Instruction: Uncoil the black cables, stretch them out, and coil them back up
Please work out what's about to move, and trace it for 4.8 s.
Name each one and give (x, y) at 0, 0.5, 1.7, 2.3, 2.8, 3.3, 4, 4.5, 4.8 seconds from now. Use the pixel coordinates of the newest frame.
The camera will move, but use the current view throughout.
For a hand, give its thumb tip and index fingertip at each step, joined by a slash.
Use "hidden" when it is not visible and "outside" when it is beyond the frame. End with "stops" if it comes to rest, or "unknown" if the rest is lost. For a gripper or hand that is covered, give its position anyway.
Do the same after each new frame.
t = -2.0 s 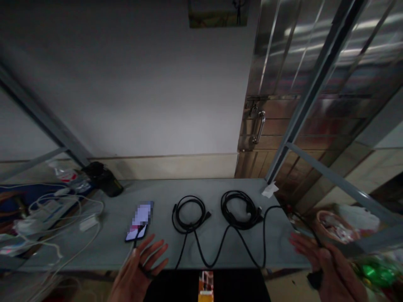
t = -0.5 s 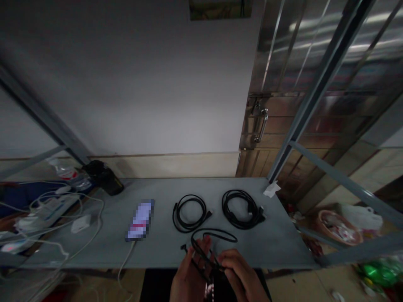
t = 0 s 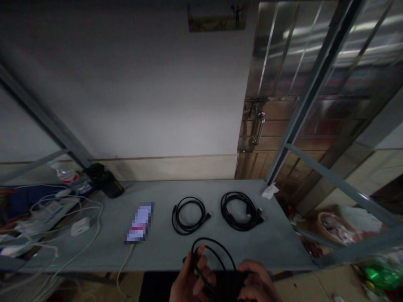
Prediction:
black cable: (213, 260) (214, 246) (189, 217) stops
left hand: (195, 253)/(202, 251) (205, 243)/(208, 261) (180, 215)/(169, 205) (175, 217)/(175, 210) (177, 222)/(177, 217) unknown

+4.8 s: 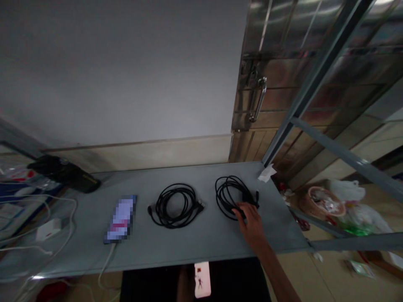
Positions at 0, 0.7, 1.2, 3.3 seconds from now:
black cable: (236, 198) (225, 217) (243, 187) (272, 204)
left hand: (198, 258)/(195, 259) (199, 279)/(208, 266) (232, 275)/(233, 240) (206, 281)/(206, 270)
right hand: (235, 210)/(235, 209) (239, 213)/(238, 222) (256, 190)/(255, 194) (389, 237)/(337, 258)

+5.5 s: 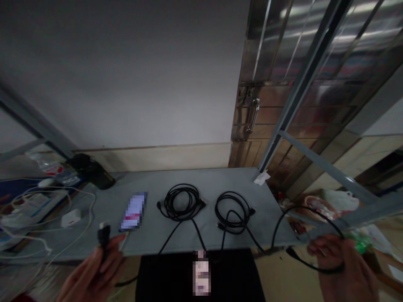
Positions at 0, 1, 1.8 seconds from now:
black cable: (252, 242) (185, 232) (179, 226)
right hand: (347, 242)/(327, 240) (200, 251)/(196, 257) (185, 247)/(188, 241)

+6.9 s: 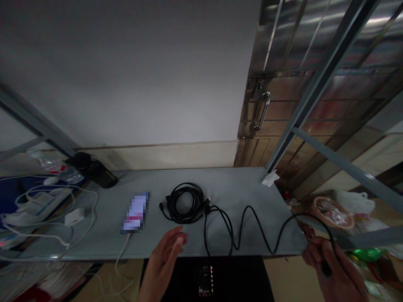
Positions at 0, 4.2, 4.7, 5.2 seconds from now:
black cable: (258, 228) (202, 237) (186, 202) (186, 202)
left hand: (181, 240)/(183, 231) (173, 256)/(182, 245) (172, 201)/(169, 189) (177, 198)/(179, 186)

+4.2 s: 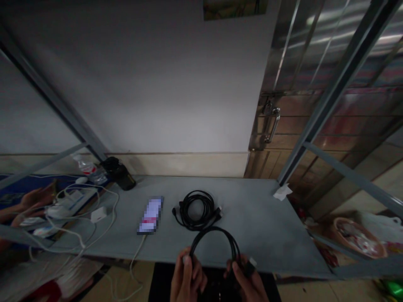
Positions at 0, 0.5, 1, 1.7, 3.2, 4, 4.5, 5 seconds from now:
black cable: (198, 211) hidden hidden (218, 199) (220, 201) (215, 202) (213, 202) hidden
black cable: (215, 243) (199, 209) (199, 211) (220, 201) (219, 204) (218, 206) stops
left hand: (189, 257)/(195, 250) (186, 207)/(183, 194) (189, 204)/(191, 193) (210, 192)/(214, 186) (207, 183)/(211, 186) (207, 183)/(209, 184) (210, 190)/(212, 187) (195, 179)/(198, 182)

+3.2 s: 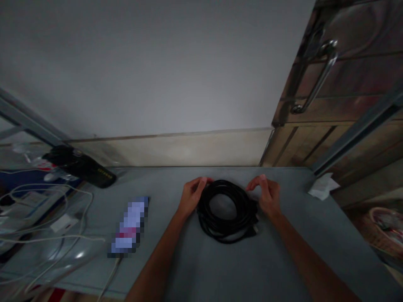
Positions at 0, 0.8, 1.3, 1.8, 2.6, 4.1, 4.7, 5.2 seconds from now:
black cable: (226, 210) (219, 210) (215, 213) hidden hidden hidden hidden hidden
left hand: (206, 178)/(213, 182) (205, 179)/(210, 179) (211, 189)/(213, 183) (187, 173)/(193, 176) (172, 172)/(177, 175) stops
right hand: (261, 177)/(251, 191) (223, 237)/(222, 233) (227, 201)/(231, 201) (269, 173)/(266, 192) (267, 173)/(266, 192) (264, 173)/(265, 191) (261, 175)/(264, 193) (212, 242)/(219, 224)

